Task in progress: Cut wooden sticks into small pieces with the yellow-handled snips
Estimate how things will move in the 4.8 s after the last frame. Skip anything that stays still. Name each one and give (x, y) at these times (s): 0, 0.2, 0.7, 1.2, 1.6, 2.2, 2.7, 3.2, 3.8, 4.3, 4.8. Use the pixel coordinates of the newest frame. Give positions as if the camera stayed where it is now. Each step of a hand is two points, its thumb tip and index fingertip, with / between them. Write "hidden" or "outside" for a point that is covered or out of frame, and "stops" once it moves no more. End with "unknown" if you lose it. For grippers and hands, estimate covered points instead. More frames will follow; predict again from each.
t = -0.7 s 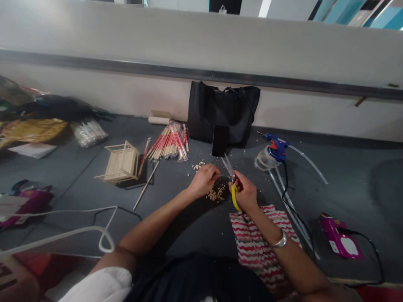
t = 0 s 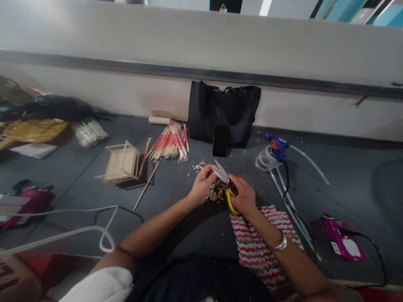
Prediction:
yellow-handled snips: (228, 185) (228, 185) (228, 186) (228, 187) (228, 188) (228, 185) (228, 186) (227, 186) (228, 186) (235, 180) (235, 180)
small wooden stick piece: (218, 172) (218, 172) (218, 172) (218, 172) (217, 172) (217, 172) (217, 173) (217, 173) (217, 173) (210, 165) hidden
left hand: (222, 171)/(217, 173) (222, 171)/(217, 174) (223, 172)/(218, 174) (223, 174)/(219, 175) (223, 173)/(218, 176) (221, 171)/(216, 176) (219, 170)/(216, 173) (221, 171)/(217, 175) (221, 171)/(218, 177) (209, 166)/(210, 169) (212, 175)/(214, 178)

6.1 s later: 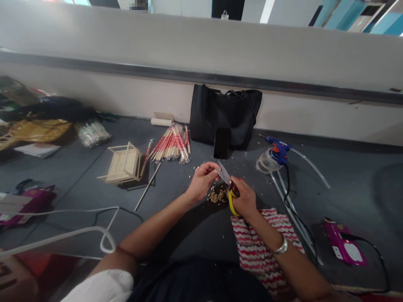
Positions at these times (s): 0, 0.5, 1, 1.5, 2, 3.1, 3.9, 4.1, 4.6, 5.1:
left hand: (222, 171)/(218, 170) (226, 175)/(221, 173) (227, 176)/(221, 174) (227, 175)/(223, 176) (223, 170)/(220, 176) (224, 174)/(220, 177) (224, 174)/(220, 179) (218, 169)/(215, 174) (217, 183)/(217, 186) (220, 191)/(218, 192)

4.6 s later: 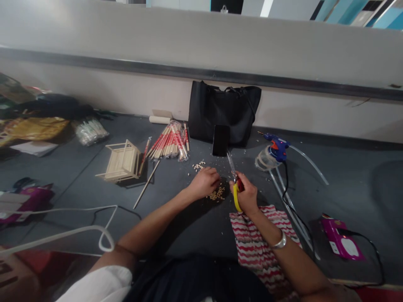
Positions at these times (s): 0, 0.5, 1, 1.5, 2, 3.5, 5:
yellow-handled snips: (235, 180) (234, 180) (234, 181) (234, 184) (229, 185) (235, 183) (229, 186)
small wooden stick piece: hidden hidden hidden (224, 180) (219, 172) stops
left hand: (216, 180)/(216, 184) (219, 189)/(217, 190) (220, 187)/(217, 188) (221, 181)/(221, 183) (224, 174)/(220, 175) (220, 169)/(215, 172) (222, 174)/(213, 175)
right hand: (232, 181)/(231, 173) (230, 181)/(230, 173) (231, 181)/(231, 173) (231, 182)/(230, 173) (229, 189)/(225, 175) (232, 182)/(230, 174) (231, 189)/(227, 176)

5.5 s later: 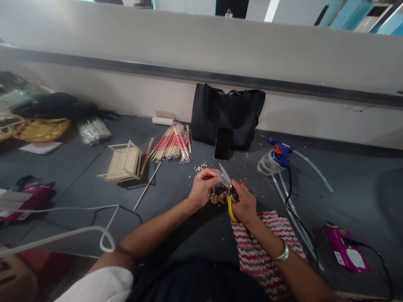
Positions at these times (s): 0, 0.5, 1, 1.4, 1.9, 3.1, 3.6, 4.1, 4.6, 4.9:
yellow-handled snips: (230, 190) (231, 189) (231, 190) (231, 190) (231, 191) (236, 187) (237, 185) (236, 185) (237, 185) (235, 188)
left hand: (225, 180)/(216, 179) (224, 178)/(215, 177) (224, 178)/(215, 176) (225, 178)/(216, 176) (223, 178)/(215, 176) (224, 176)/(217, 173) (204, 173)/(208, 174) (221, 192)/(218, 195) (220, 194)/(220, 197) (224, 178)/(222, 178)

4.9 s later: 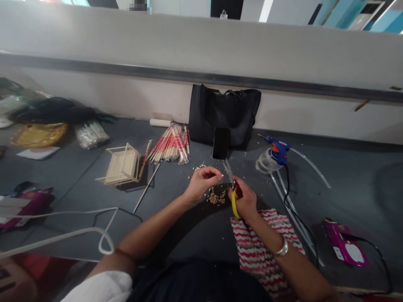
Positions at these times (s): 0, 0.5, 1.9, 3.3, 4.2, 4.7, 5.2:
left hand: (223, 177)/(220, 177) (225, 178)/(217, 177) (225, 179)/(221, 176) (225, 179)/(220, 176) (226, 179)/(221, 180) (224, 174)/(220, 176) (207, 171)/(208, 172)

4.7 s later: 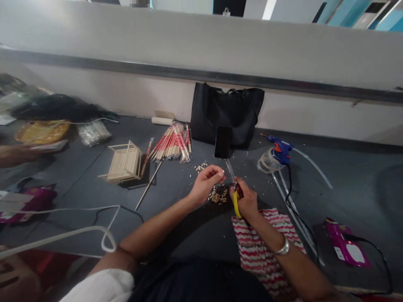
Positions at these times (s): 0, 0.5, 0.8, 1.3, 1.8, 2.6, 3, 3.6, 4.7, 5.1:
left hand: (227, 173)/(222, 175) (208, 170)/(209, 171) (201, 169)/(203, 171) (221, 185)/(220, 187) (223, 187)/(221, 187) (225, 175)/(223, 175) (225, 175)/(221, 176) stops

